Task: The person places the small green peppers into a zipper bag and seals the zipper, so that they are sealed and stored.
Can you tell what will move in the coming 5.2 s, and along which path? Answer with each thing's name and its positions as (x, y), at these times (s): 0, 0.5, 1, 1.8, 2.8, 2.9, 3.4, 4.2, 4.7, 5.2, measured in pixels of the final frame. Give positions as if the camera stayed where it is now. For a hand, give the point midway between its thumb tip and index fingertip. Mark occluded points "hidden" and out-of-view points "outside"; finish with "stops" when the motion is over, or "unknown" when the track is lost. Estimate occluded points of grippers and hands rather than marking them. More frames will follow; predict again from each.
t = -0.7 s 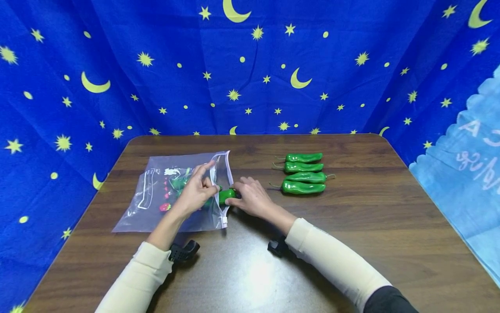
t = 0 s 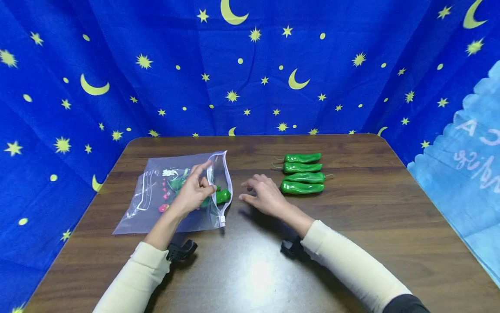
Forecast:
green pepper: (302, 188) (302, 188) (302, 188) (304, 187) (302, 187) (301, 187) (300, 185) (286, 184) (273, 195) (267, 200)
right hand: (239, 192) (267, 186) (293, 182) (314, 187) (313, 189) (312, 189) (311, 187) (297, 186) (286, 195) (279, 198)

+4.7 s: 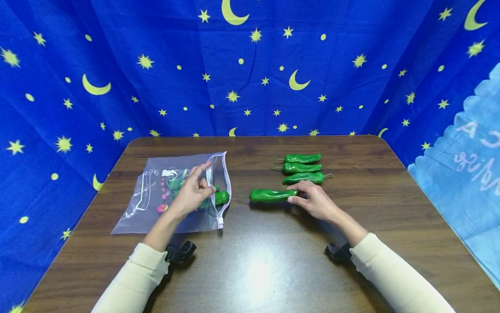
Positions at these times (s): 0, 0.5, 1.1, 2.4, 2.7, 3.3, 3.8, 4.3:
green pepper: (273, 196) (265, 200) (251, 196) (231, 191) (229, 191) (224, 191) (224, 196) (224, 196)
right hand: (285, 195) (279, 198) (264, 194) (240, 191) (237, 191) (232, 192) (247, 190) (270, 183)

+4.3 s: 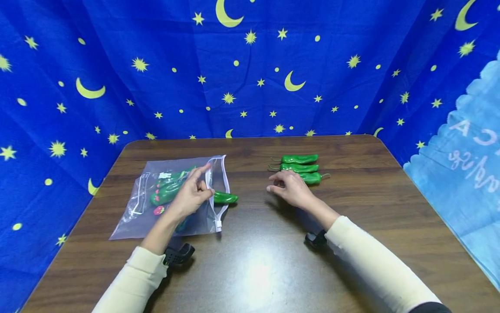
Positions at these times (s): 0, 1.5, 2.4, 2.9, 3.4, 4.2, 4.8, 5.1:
green pepper: (308, 178) (300, 178) (304, 181) (299, 183) (288, 189) (269, 193) (263, 194) (260, 194)
right hand: (266, 184) (311, 175) (317, 183) (311, 185) (301, 189) (282, 193) (277, 193) (274, 193)

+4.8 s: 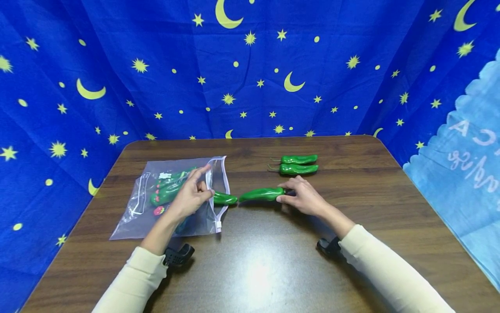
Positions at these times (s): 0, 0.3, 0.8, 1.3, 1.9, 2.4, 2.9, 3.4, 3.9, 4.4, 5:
green pepper: (263, 195) (260, 194) (254, 193) (246, 192) (235, 196) (227, 198) (223, 199) stops
right hand: (276, 193) (274, 193) (267, 193) (259, 192) (246, 194) (238, 198) (232, 200) (234, 197) (253, 187) (276, 174) (297, 167)

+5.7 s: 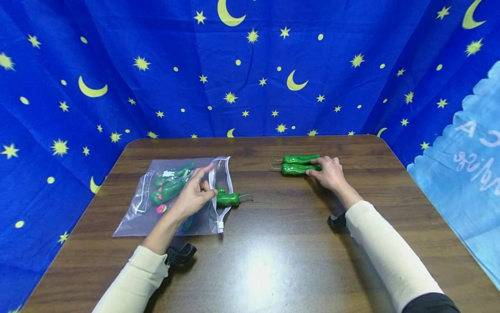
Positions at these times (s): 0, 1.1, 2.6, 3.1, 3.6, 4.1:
green pepper: (299, 170) (299, 170) (286, 191) (281, 199) (273, 201) (266, 199)
right hand: (309, 166) (309, 171) (298, 191) (294, 197) (286, 198) (279, 196)

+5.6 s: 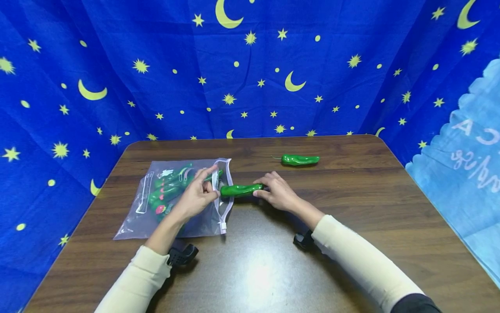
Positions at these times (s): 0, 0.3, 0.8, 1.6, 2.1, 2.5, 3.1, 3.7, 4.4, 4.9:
green pepper: (240, 190) (238, 189) (232, 190) (227, 188) (227, 193) stops
right hand: (252, 189) (249, 189) (239, 190) (233, 190) (254, 182) (272, 175) (299, 160) (308, 159) (309, 164) (310, 164)

